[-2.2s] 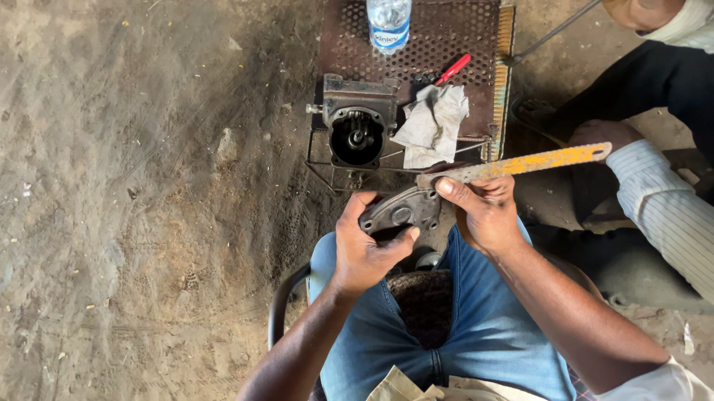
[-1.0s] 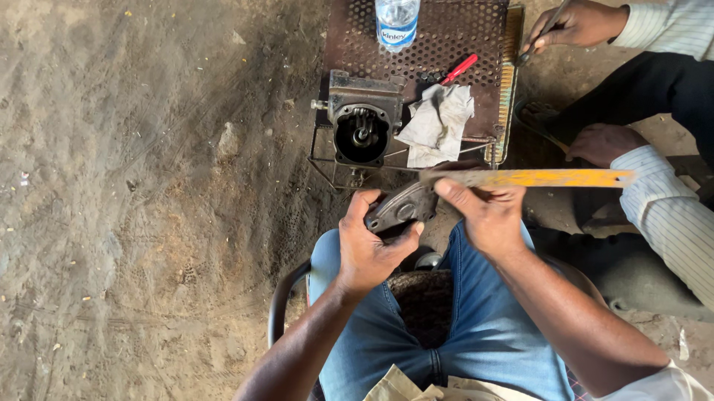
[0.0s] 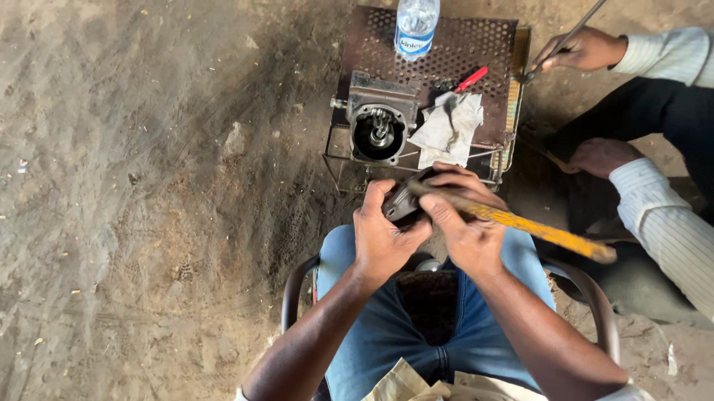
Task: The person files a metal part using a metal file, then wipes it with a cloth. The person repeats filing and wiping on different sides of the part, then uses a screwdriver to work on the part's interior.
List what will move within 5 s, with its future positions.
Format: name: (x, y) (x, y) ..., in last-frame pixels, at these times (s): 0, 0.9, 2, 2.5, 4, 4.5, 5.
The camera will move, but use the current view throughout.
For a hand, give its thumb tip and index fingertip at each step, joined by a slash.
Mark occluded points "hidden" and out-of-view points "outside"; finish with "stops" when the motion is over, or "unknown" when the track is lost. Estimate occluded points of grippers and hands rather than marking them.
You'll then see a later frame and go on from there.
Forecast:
yellow hacksaw blade (file): (510, 221) (499, 227) (476, 245) (528, 221) (498, 218) (493, 217) (535, 210)
right hand: (429, 197)/(434, 185) (416, 198)/(440, 177) (407, 204)/(412, 204) (467, 173)/(475, 175) (447, 173)/(456, 162) (439, 177)/(447, 166) (460, 182)/(468, 169)

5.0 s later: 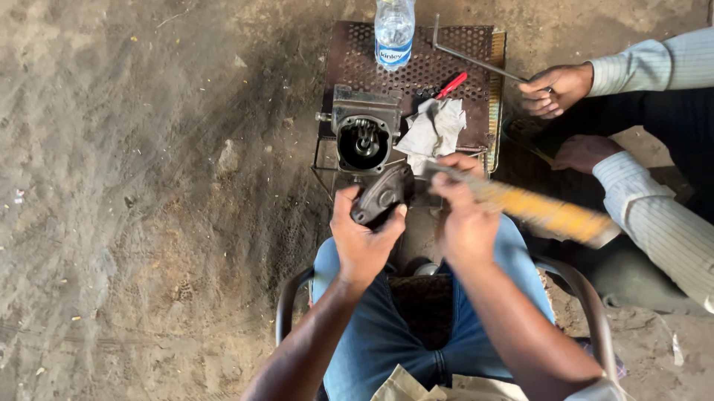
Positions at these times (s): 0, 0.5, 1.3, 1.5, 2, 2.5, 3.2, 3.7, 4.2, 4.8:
round gray metal cover plate: (383, 196) (391, 181) (386, 175) (384, 178) (377, 182) (374, 184) (376, 182) (372, 204) (373, 196) (375, 187)
yellow hacksaw blade (file): (519, 203) (564, 121) (437, 98) (439, 110) stops
dirty white cloth: (434, 130) (434, 130) (434, 130) (445, 112) (467, 123) (480, 143) (432, 221) (371, 187) (458, 166) (428, 171)
left hand: (402, 209)/(370, 192) (412, 196)/(375, 179) (406, 186)/(374, 169) (404, 191)/(374, 178) (392, 191)/(367, 184) (386, 190)/(364, 178) (388, 192)/(370, 185) (390, 202)/(375, 184) (396, 191)/(371, 181) (392, 188)/(368, 180)
right hand: (440, 181)/(446, 168) (487, 155)/(488, 147) (436, 119)/(439, 117) (449, 132)/(470, 121) (465, 121)/(475, 124) (508, 125)/(514, 123) (456, 200)/(453, 166) (386, 197)/(376, 185) (417, 175)/(412, 156) (398, 176)/(402, 161)

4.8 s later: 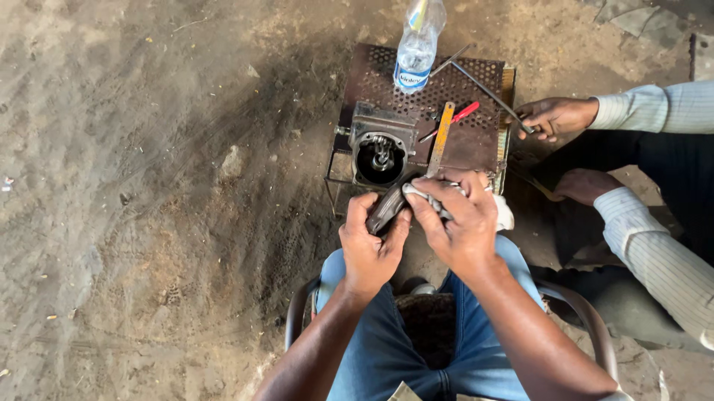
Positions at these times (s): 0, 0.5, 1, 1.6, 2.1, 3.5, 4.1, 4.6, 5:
dirty white cloth: (446, 197) (416, 212) (439, 199) (469, 175) (462, 178) (471, 191) (464, 171) (469, 146) (469, 146)
left hand: (404, 210)/(382, 200) (398, 214)/(381, 195) (402, 217)/(380, 200) (405, 213)/(381, 202) (407, 218)/(382, 207) (390, 199)/(368, 192) (384, 212)/(368, 204) stops
right hand: (413, 200)/(420, 186) (399, 215)/(400, 203) (413, 197)/(418, 183) (458, 168)/(467, 158) (460, 174)/(464, 160) (503, 172)/(506, 168) (458, 153)/(466, 145) (414, 186)/(437, 187) (425, 180)/(433, 175)

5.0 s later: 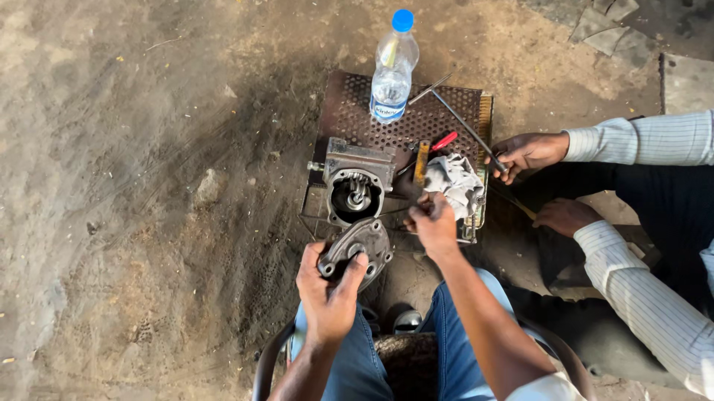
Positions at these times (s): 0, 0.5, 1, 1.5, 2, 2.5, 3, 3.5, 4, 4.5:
round gray metal cover plate: (357, 251) (353, 252) (347, 246) (358, 257) (368, 250) (379, 250) (406, 269) (394, 265) (399, 266) (401, 265)
yellow hacksaw blade (file): (419, 173) (482, 126) (456, 189) (483, 178) (504, 216) (494, 227) stops
left hand: (362, 259)/(347, 253) (355, 260)/(340, 254) (350, 250)/(335, 244) (361, 264)/(346, 254) (367, 267)/(351, 244) (378, 261)/(358, 237) (407, 284)/(407, 248) (400, 271)/(403, 249) (405, 275)/(406, 252) (406, 278)/(407, 257)
right hand: (412, 210)/(420, 204) (456, 212)/(467, 196) (411, 243)/(411, 232) (418, 231)/(419, 225) (430, 228)/(428, 212) (433, 224)/(432, 213) (427, 232)/(430, 218) (446, 224)/(443, 215) (438, 227)/(437, 217) (431, 233)/(433, 221)

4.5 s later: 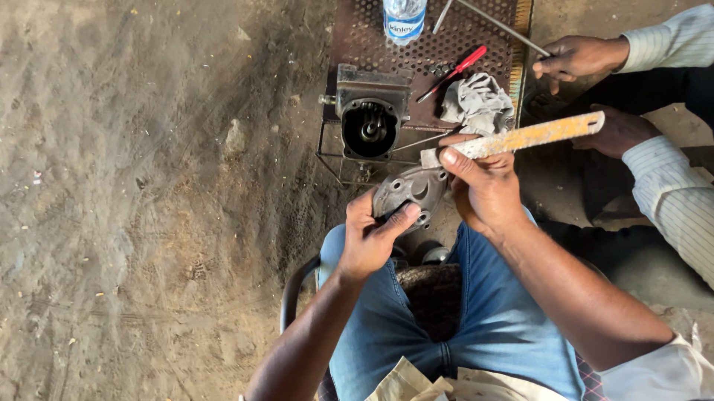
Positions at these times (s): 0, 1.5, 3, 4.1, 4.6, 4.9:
yellow hacksaw blade (file): (513, 140) (502, 149) (516, 145) (504, 155) (496, 165) (496, 183)
right hand: (444, 160)/(446, 147) (439, 168)/(442, 153) (446, 161)/(449, 146) (421, 179)/(419, 167) (414, 189)/(414, 175) (414, 199)/(413, 187)

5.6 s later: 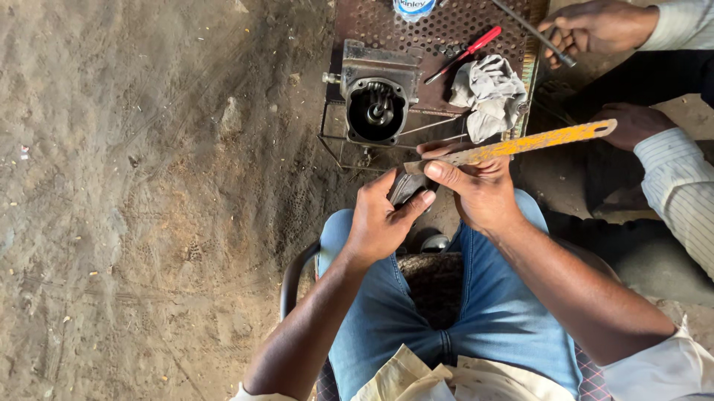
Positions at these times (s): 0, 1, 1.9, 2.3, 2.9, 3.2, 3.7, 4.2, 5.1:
yellow hacksaw blade (file): (511, 147) (502, 167) (513, 155) (513, 160) (523, 128) (509, 116) (505, 118) (502, 120) (495, 129)
left hand: (431, 194)/(425, 174) (427, 197)/(420, 177) (428, 190)/(421, 168) (427, 188)/(419, 164) (422, 185)/(411, 157) stops
right hand: (432, 170)/(434, 154) (416, 196)/(417, 186) (428, 170)/(431, 156) (430, 171)/(432, 160) (440, 163)/(442, 148) (432, 167)/(440, 142) (433, 167)/(442, 149) (432, 169)/(440, 149) (425, 176)/(430, 159)

